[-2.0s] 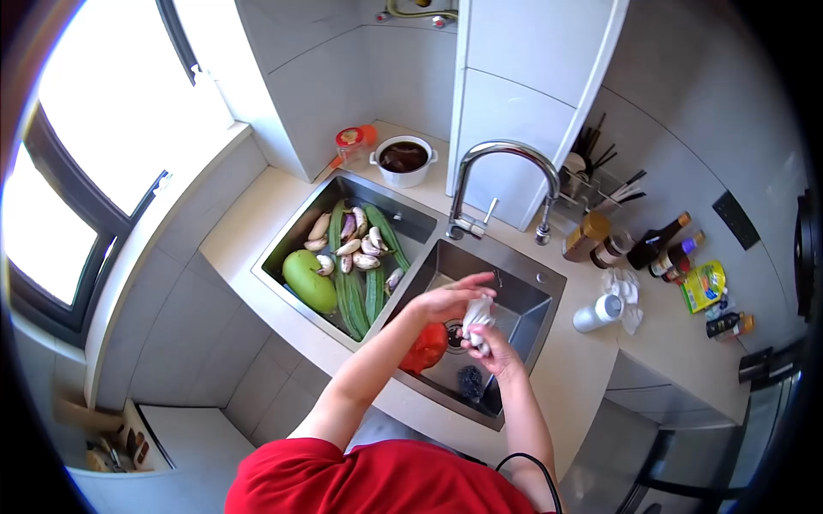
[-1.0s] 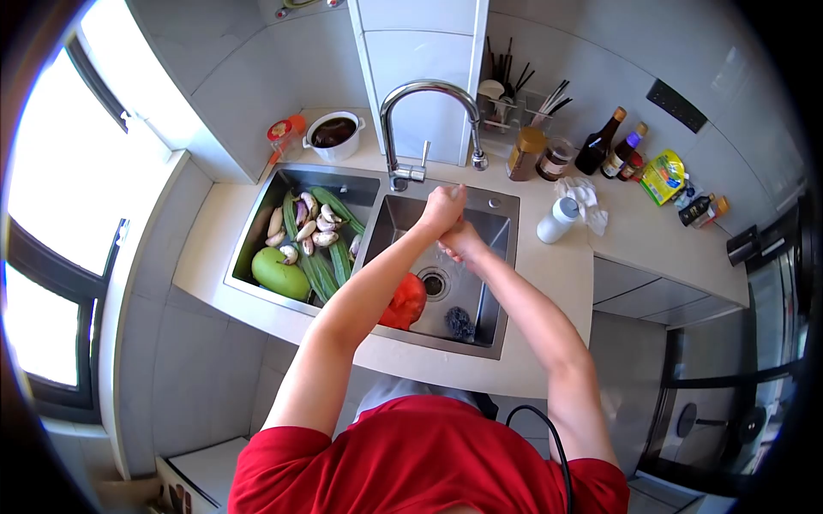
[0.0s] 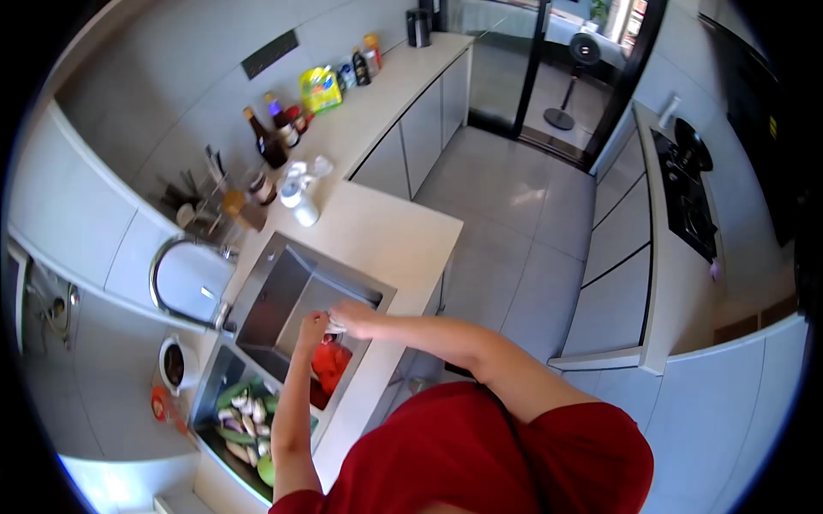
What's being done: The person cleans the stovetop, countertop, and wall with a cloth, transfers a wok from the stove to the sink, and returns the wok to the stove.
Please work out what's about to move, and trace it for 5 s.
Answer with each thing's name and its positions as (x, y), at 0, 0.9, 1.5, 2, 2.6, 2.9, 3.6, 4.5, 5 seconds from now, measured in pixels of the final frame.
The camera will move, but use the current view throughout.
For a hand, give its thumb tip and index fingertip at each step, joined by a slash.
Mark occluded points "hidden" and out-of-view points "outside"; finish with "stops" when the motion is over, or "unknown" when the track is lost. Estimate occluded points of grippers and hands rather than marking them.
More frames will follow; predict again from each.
white cloth: (332, 326) (593, 252) (642, 204) (643, 164) (675, 180) (682, 193) (685, 177) (696, 194) (688, 224)
left hand: (312, 305)/(309, 306) (583, 234)/(580, 221) (649, 202)/(651, 196) (636, 144)/(637, 149) (674, 167)/(682, 174) (675, 187)/(676, 193) (683, 174)/(684, 182) (697, 188)/(707, 189) (674, 214)/(684, 216)
right hand: (344, 330)/(326, 313) (605, 235)/(585, 238) (658, 199)/(649, 200) (669, 183)/(661, 185) (681, 190)/(675, 196) (688, 196)/(690, 200) (690, 183)/(694, 187) (709, 210)/(715, 214) (677, 217)/(685, 222)

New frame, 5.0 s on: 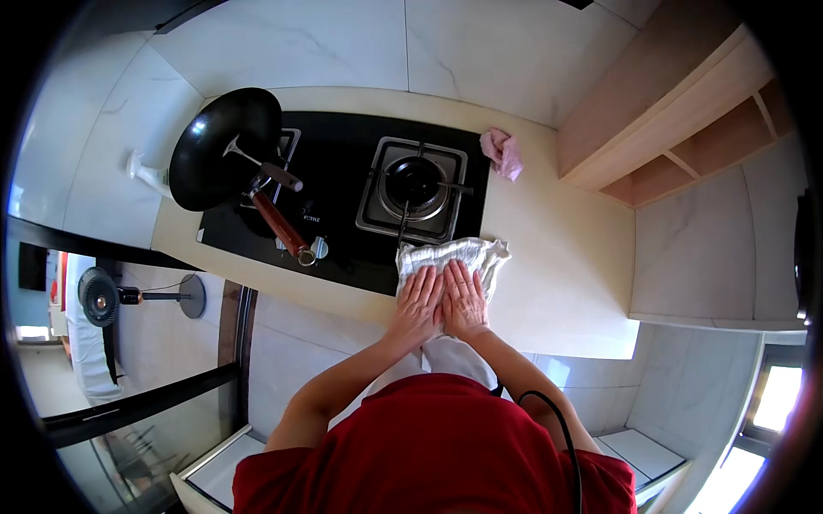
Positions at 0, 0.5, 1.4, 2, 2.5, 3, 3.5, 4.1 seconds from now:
white cloth: (453, 263) (444, 265) (344, 246) (332, 204) (322, 167) (322, 155) (321, 149) (373, 122)
left hand: (441, 307)/(440, 277) (431, 305)/(430, 277) (365, 257)/(338, 237) (362, 242)/(334, 228) (339, 203)/(318, 189) (331, 196)/(323, 176) (337, 145)/(327, 149) (373, 108)/(369, 113)
right hand: (445, 298)/(449, 269) (437, 295)/(441, 266) (350, 254)/(336, 235) (328, 211)/(315, 193) (315, 169)/(323, 146) (330, 163)/(325, 140) (341, 162)/(322, 150) (398, 136)/(378, 128)

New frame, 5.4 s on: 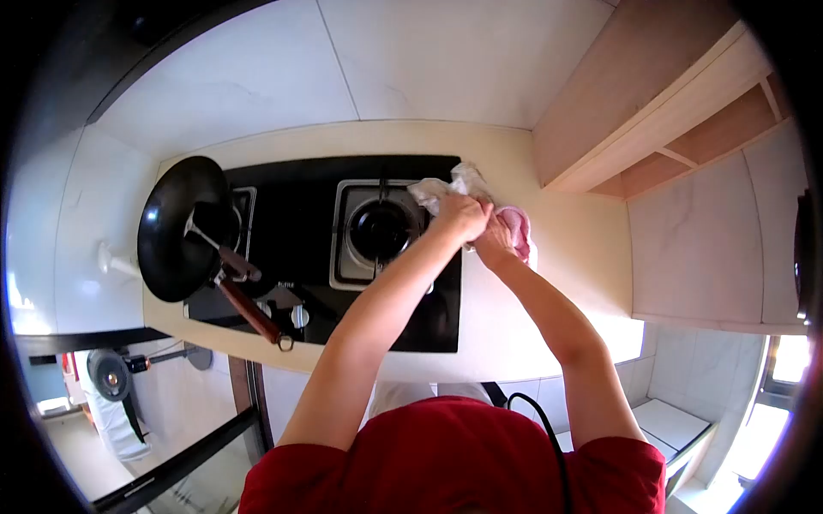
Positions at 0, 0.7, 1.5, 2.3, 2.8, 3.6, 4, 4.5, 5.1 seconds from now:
white cloth: (455, 191) (460, 291) (465, 290) (475, 297) stops
pink cloth: (514, 231) (521, 302) stops
black wok with wooden handle: (186, 229) (186, 229) (186, 229) (182, 229) (186, 225) (187, 225) (198, 221) (320, 223) (366, 237)
metal spatula with wooden handle: (219, 248) (219, 248) (219, 248) (216, 247) (217, 243) (216, 249) (236, 260) (381, 304) (424, 319)
left hand: (491, 206)/(471, 213) (463, 345)/(461, 321) (431, 364)/(436, 345) (209, 298)/(228, 290) (213, 287)/(228, 282) (221, 283)/(229, 286) (238, 311)/(248, 316) (384, 363)/(392, 367) (424, 368)/(430, 369)
right hand: (469, 236)/(472, 207) (470, 335)/(466, 313) (460, 352)/(466, 334) (236, 316)/(242, 319) (234, 313)/(242, 319) (245, 346)/(245, 336) (269, 378)/(273, 366) (392, 434)/(396, 420) (422, 433)/(427, 423)

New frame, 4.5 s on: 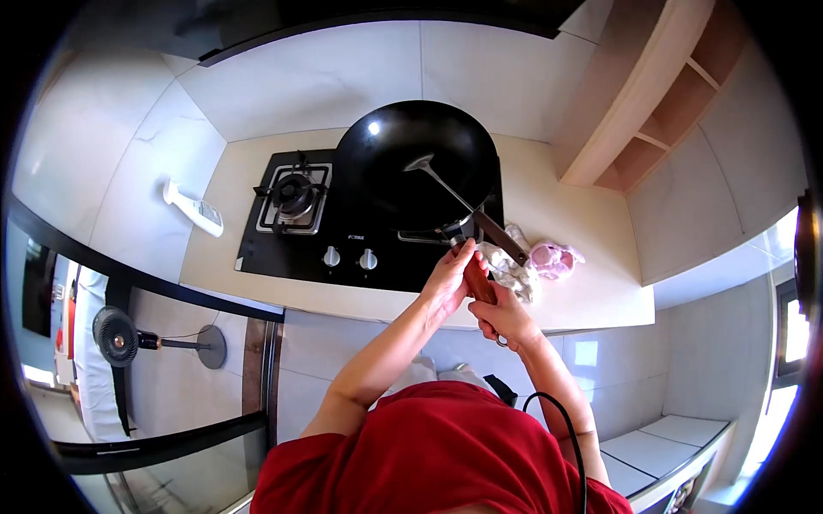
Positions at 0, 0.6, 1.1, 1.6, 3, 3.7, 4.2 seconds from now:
white cloth: (511, 267) (511, 267) (511, 267) (511, 267) (461, 300) (469, 282) (467, 289)
pink cloth: (553, 260) (553, 260) (553, 260) (553, 260) hidden hidden (452, 337)
black wok with wooden handle: (415, 164) (447, 181) (447, 180) stops
metal spatula with wooden handle: (465, 206) (488, 222) (483, 223) (477, 224) (498, 197) stops
left hand: (470, 240)/(474, 249) (496, 255)/(498, 262) (485, 254)/(489, 265) (477, 256)/(485, 265) (459, 312)/(470, 306) (465, 317)/(480, 317) (456, 251)/(470, 263)
right hand: (473, 309)/(475, 300) (494, 318)/(497, 313) (479, 315)/(482, 310) (477, 297)/(473, 305) (459, 308)/(461, 289) (455, 301)/(469, 298) (465, 290)/(461, 292)

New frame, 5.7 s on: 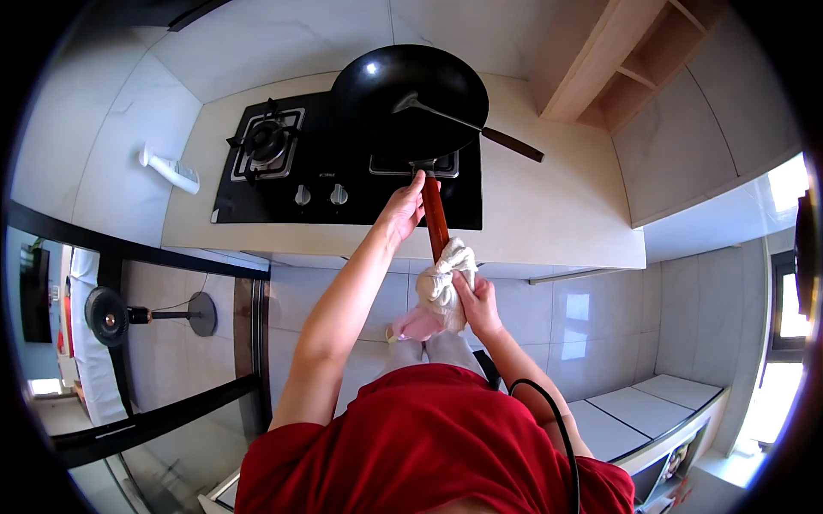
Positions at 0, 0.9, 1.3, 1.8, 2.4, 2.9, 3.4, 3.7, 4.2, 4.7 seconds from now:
white cloth: (445, 281) (345, 276) (283, 292) (321, 205) (340, 205) (338, 205) (327, 222) (341, 211) (336, 217) (334, 217)
pink cloth: (417, 325) (355, 311) (324, 319) (349, 255) (390, 257) (402, 221) stops
left hand: (420, 170)/(433, 183) (319, 274)/(329, 274) (262, 280)/(267, 265) (322, 211)/(322, 199) (322, 217)/(323, 206) (327, 226)/(326, 206) (324, 229)/(321, 211) (323, 223)/(328, 210) (326, 210)/(329, 198) (331, 197)/(336, 198)
right hand: (454, 275)/(451, 285) (372, 289)/(368, 271) (313, 288)/(319, 278) (324, 181)/(318, 170) (396, 258)/(388, 236) (330, 213)/(325, 195) (338, 200)/(337, 190) (331, 219)/(327, 206) (343, 190)/(340, 182) (344, 188)/(339, 179)

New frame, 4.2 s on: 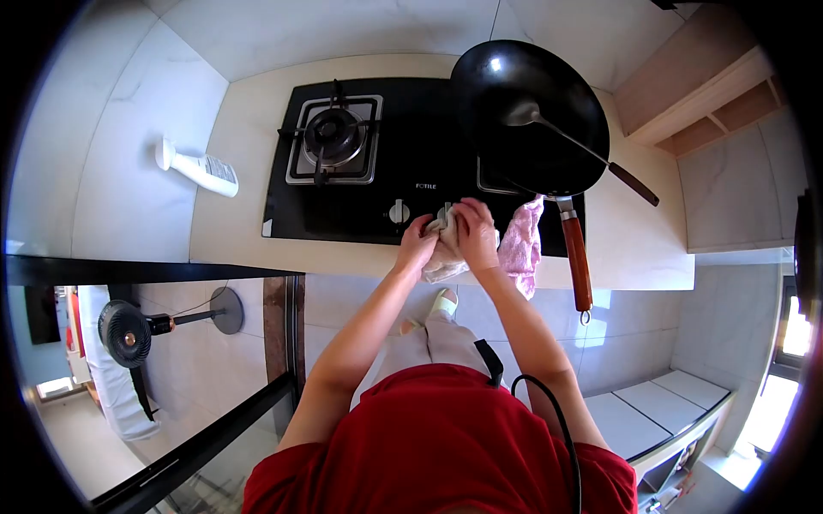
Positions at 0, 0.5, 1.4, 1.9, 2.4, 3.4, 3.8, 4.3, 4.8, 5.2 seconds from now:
white cloth: (450, 244) (452, 246) (450, 251) (446, 257) (445, 257) (442, 260) (447, 252) (444, 253) (392, 235) (394, 237)
left hand: (434, 234)/(433, 217) (440, 217)/(441, 217) (443, 224)/(442, 223) (440, 221)/(441, 221) (440, 222)/(442, 223) (441, 223)/(443, 224) (440, 226)/(442, 222) (436, 229)/(444, 222) (370, 228)/(364, 206) (388, 221)/(390, 207)
right hand: (464, 215)/(460, 205) (476, 218)/(472, 207) (467, 214)/(464, 206) (461, 236)/(458, 230) (466, 232)/(462, 224) (457, 235)/(456, 230) (440, 228)/(439, 222) (439, 237)/(441, 233) (415, 222)/(416, 208) (411, 223)/(407, 208)

